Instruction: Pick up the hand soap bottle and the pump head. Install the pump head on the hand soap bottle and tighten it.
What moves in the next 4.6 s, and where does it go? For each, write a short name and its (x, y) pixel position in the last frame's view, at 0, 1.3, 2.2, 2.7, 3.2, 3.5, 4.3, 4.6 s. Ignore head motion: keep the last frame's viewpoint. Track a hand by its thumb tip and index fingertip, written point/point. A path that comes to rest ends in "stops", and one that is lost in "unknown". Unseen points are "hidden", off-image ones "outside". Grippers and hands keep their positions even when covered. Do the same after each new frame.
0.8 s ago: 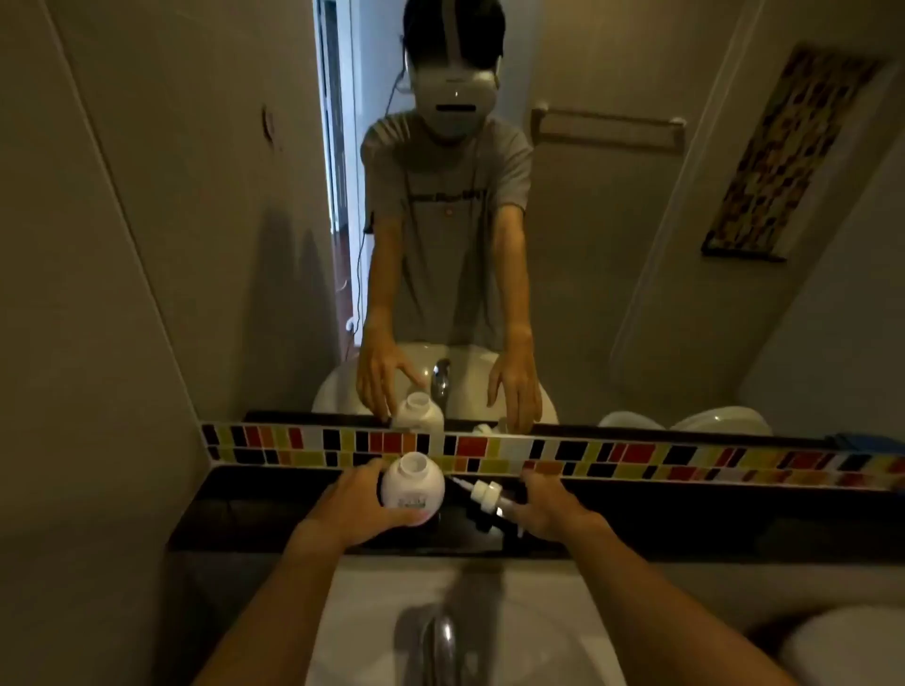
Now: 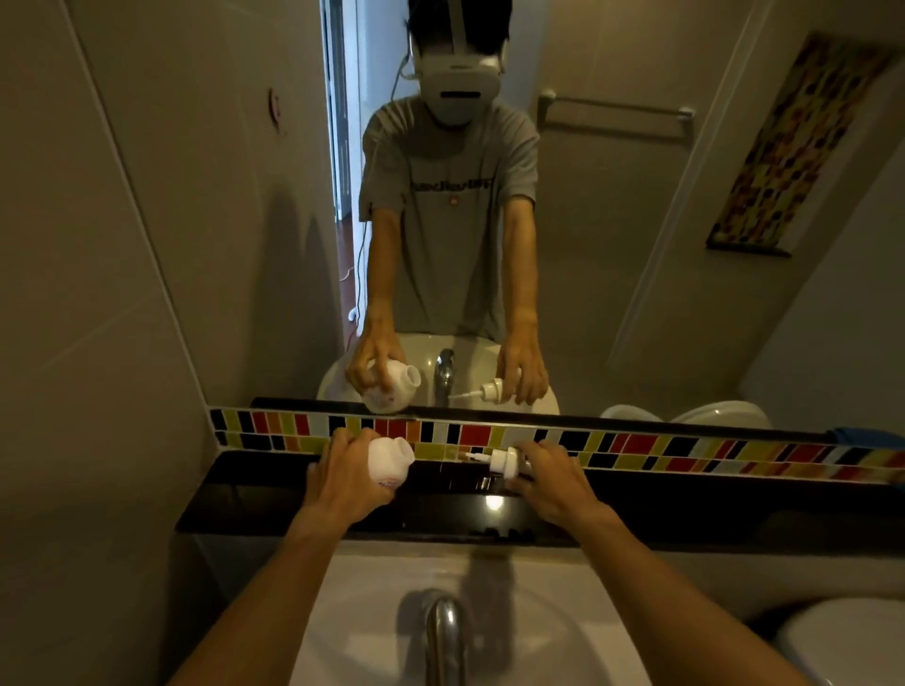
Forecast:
white hand soap bottle with pink label: (385, 463) (485, 468) (472, 442) (472, 439) (481, 436) (478, 437) (484, 446) (484, 452)
white soap pump head: (506, 463) (504, 395) (496, 364) (501, 369) (502, 350) (499, 357) (512, 365) (506, 376)
left hand: (399, 496)/(379, 440) (522, 477)/(487, 429) (517, 443)/(469, 402) (515, 443)/(465, 400) (523, 428)/(486, 400) (514, 429)/(482, 397) (523, 441)/(491, 413) (522, 448)/(471, 411)
right hand: (505, 482)/(508, 450) (508, 433)/(490, 401) (474, 377)/(493, 376) (469, 378)/(486, 384) (488, 380)/(481, 379) (502, 376)/(489, 375) (499, 381)/(494, 381) (496, 391)/(491, 392)

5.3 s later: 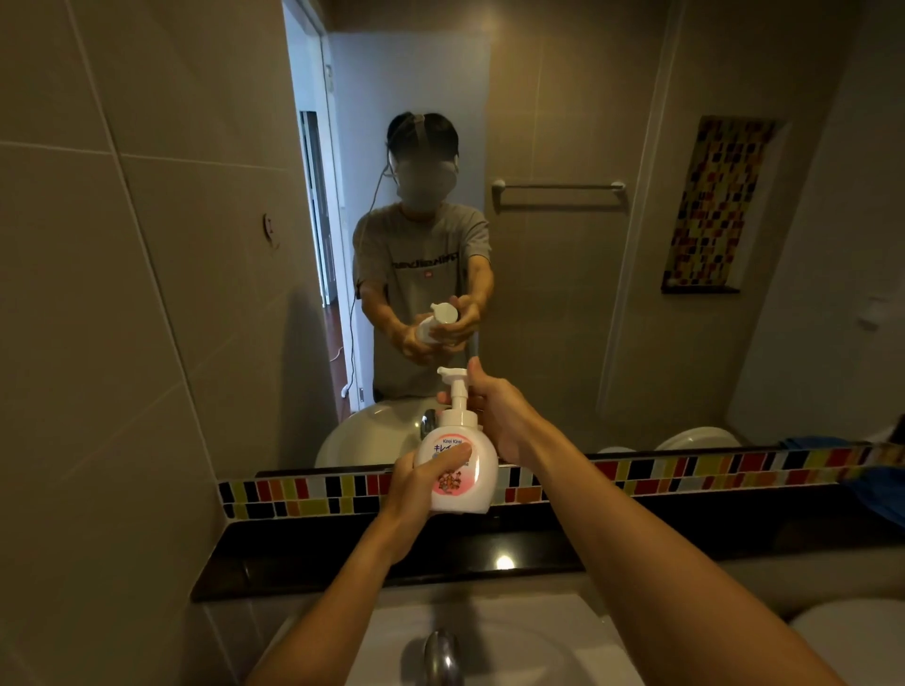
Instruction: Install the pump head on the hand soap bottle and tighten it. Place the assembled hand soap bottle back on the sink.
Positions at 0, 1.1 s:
white hand soap bottle with pink label: (457, 470) (444, 504)
white soap pump head: (458, 399) (447, 444)
left hand: (467, 452)/(466, 445) (457, 497)/(443, 476)
right hand: (468, 361)/(440, 383) (519, 389)/(499, 413)

